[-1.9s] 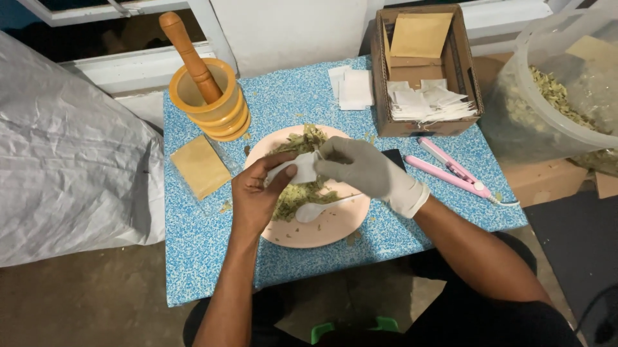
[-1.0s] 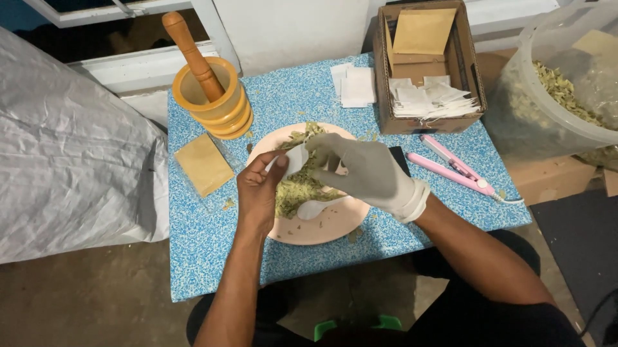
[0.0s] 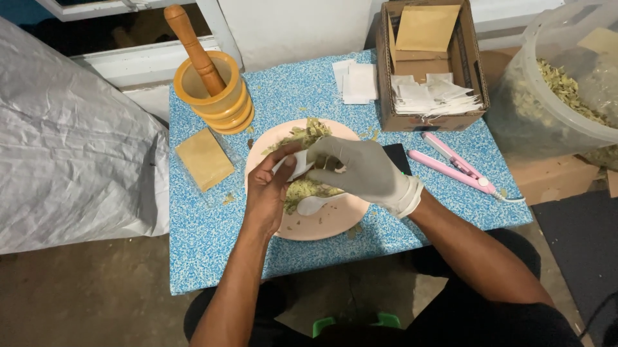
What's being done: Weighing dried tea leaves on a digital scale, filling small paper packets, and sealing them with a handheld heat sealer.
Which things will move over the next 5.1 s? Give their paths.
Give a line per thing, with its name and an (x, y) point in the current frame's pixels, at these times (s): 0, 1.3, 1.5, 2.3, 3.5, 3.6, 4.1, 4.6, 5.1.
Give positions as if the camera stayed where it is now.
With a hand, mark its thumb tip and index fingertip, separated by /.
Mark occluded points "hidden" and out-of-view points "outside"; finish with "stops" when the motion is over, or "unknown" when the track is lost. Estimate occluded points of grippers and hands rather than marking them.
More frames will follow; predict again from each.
white paper tea bag: (298, 164) (260, 162) (263, 163) (256, 166) (266, 173) (269, 173) (290, 181) (295, 183) (301, 185)
white plastic spoon: (322, 201) (320, 201) (321, 201) (304, 224) (335, 181) (338, 177) (351, 148) (334, 158) (319, 166)
left hand: (293, 156)/(297, 143) (275, 172)/(261, 144) (280, 171)/(266, 144) (276, 173)/(261, 147) (284, 181)/(273, 157) (285, 182)/(275, 159) (303, 190)/(296, 162) (308, 194)/(301, 158) (318, 195)/(306, 161)
right hand: (309, 173)/(305, 157) (341, 204)/(346, 193) (339, 193)/(347, 196) (324, 219)/(311, 214) (349, 187)/(343, 179) (352, 177)/(346, 172) (378, 145)/(367, 139) (356, 153)/(363, 159) (326, 138)/(320, 155)

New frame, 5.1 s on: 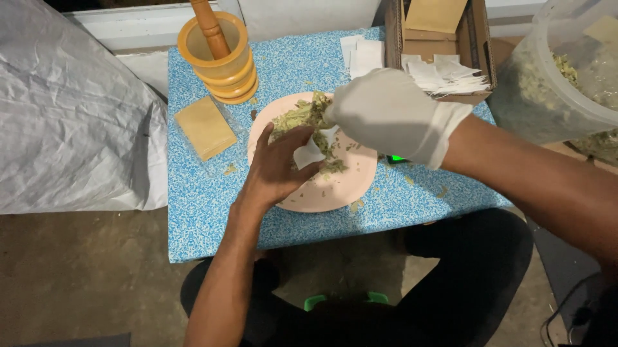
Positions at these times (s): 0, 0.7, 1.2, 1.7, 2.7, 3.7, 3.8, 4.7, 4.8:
white paper tea bag: (308, 154) (303, 149) (310, 146) (317, 143) (252, 114) (266, 126) (270, 127) (299, 143) (299, 143)
white plastic spoon: (332, 131) (331, 108) (368, 50) (327, 101) (334, 138) (330, 154) (332, 154) (348, 113) (345, 115)
left hand: (326, 165)/(314, 130) (314, 157)/(306, 126) (324, 154)/(311, 123) (327, 152)/(317, 123) (266, 126)/(248, 98) (281, 137)/(268, 107) (283, 138)/(270, 108) (310, 151)/(302, 121) (311, 151)/(302, 119)
right hand: (342, 102)/(333, 119) (361, 86)/(365, 93) (343, 90)/(351, 71) (318, 121)/(325, 113) (366, 137)/(351, 133) (343, 153)/(336, 147) (345, 152)/(338, 147) (380, 109)/(360, 108) (370, 114)/(352, 109)

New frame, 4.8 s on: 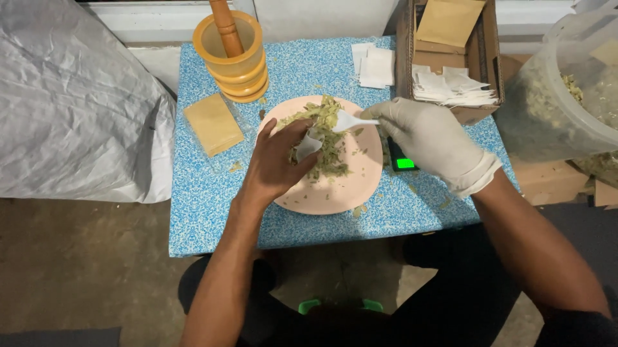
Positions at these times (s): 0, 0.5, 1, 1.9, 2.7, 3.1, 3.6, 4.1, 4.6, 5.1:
white paper tea bag: (308, 146) (310, 146) (310, 146) (311, 147) (322, 148) (324, 147) (291, 130) (313, 149) (306, 146) (301, 142)
white plastic spoon: (355, 121) (342, 121) (338, 122) (366, 59) (361, 95) (365, 95) (338, 144) (350, 155) stops
left hand: (319, 155)/(312, 122) (321, 154)/(308, 104) (322, 154)/(309, 102) (321, 156)/(311, 103) (330, 164)/(315, 104) (332, 160)/(315, 102) (304, 141)/(272, 83) (323, 158)/(309, 102) (316, 155)/(299, 99) (312, 146)/(288, 94)
right hand: (381, 122)/(363, 116) (375, 119)/(353, 113) (370, 126)/(351, 117) (358, 102)/(350, 85) (333, 129)/(333, 114) (332, 133)/(336, 115) (348, 163)/(345, 157) (328, 146)/(329, 107) (344, 131)/(341, 122) (312, 159)/(328, 146)

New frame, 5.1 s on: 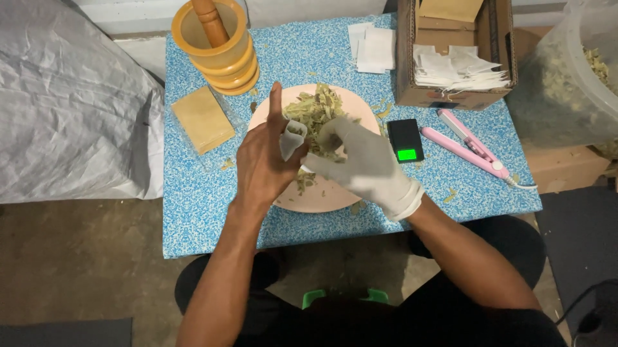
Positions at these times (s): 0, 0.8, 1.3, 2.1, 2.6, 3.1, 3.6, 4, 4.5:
white paper tea bag: (292, 139) (332, 119) (329, 140) (325, 133) (329, 117) (316, 122) (269, 115) (282, 131) (293, 136)
white plastic spoon: (311, 168) (311, 168) (311, 168) (311, 168) (311, 168) (311, 168) (335, 168) (344, 152) (373, 120)
left hand: (305, 143)/(274, 88) (307, 135)/(310, 110) (319, 133)/(322, 121) (314, 135)/(314, 130) (331, 145)/(312, 93) (319, 138)/(301, 91) (268, 131)/(256, 104) (270, 139)/(272, 107) (285, 145)/(287, 106)
right hand: (302, 159)/(321, 142) (355, 120)/(355, 119) (349, 132)/(347, 125) (340, 134)/(338, 126) (350, 110)/(348, 108) (342, 118)/(346, 115) (332, 177)/(343, 169) (348, 155)/(352, 149) (379, 126)/(376, 118)

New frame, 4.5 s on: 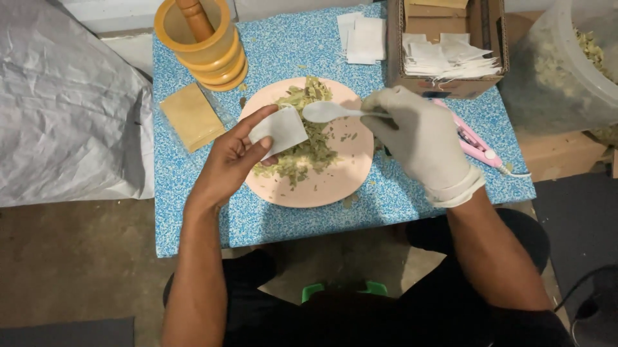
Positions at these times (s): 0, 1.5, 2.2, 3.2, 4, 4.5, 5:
white paper tea bag: (279, 131) (287, 138) (286, 132) (240, 97) (403, 103) (402, 119) (404, 120)
white plastic spoon: (345, 112) (317, 138) (318, 136) (313, 162) stops
pink handheld heat sealer: (468, 140) (468, 140) (468, 140) (468, 140) (468, 140) (462, 135) (458, 132)
left hand: (271, 140)/(273, 100) (277, 149)/(283, 121) (263, 134)/(270, 121) (229, 114)/(235, 122) (280, 118)/(288, 102) (260, 114)/(261, 94) (257, 115)/(255, 91)
right hand: (367, 118)/(364, 111) (332, 144)/(331, 137) (337, 142)/(336, 133) (325, 158)/(337, 160) (412, 100)/(425, 112) (413, 112)/(421, 103) (446, 147)/(464, 117)

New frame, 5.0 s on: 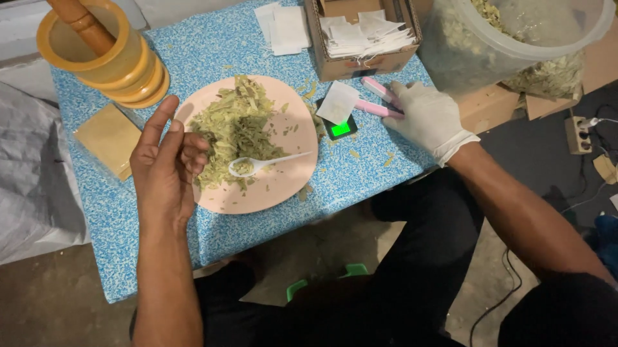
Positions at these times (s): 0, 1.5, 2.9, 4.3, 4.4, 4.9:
white paper tea bag: (338, 102) (338, 102) (238, 132) (258, 141) (259, 140) (227, 128)
left hand: (179, 125)/(172, 100) (163, 116)/(147, 91) (233, 145)/(205, 103) (255, 149)/(248, 124) (254, 147)/(246, 124) (224, 140)/(222, 120)
right hand: (382, 121)/(392, 89) (366, 100)/(380, 79) (241, 128)/(242, 123) (256, 125)/(259, 130) (264, 125)/(264, 130) (269, 112)/(248, 90)

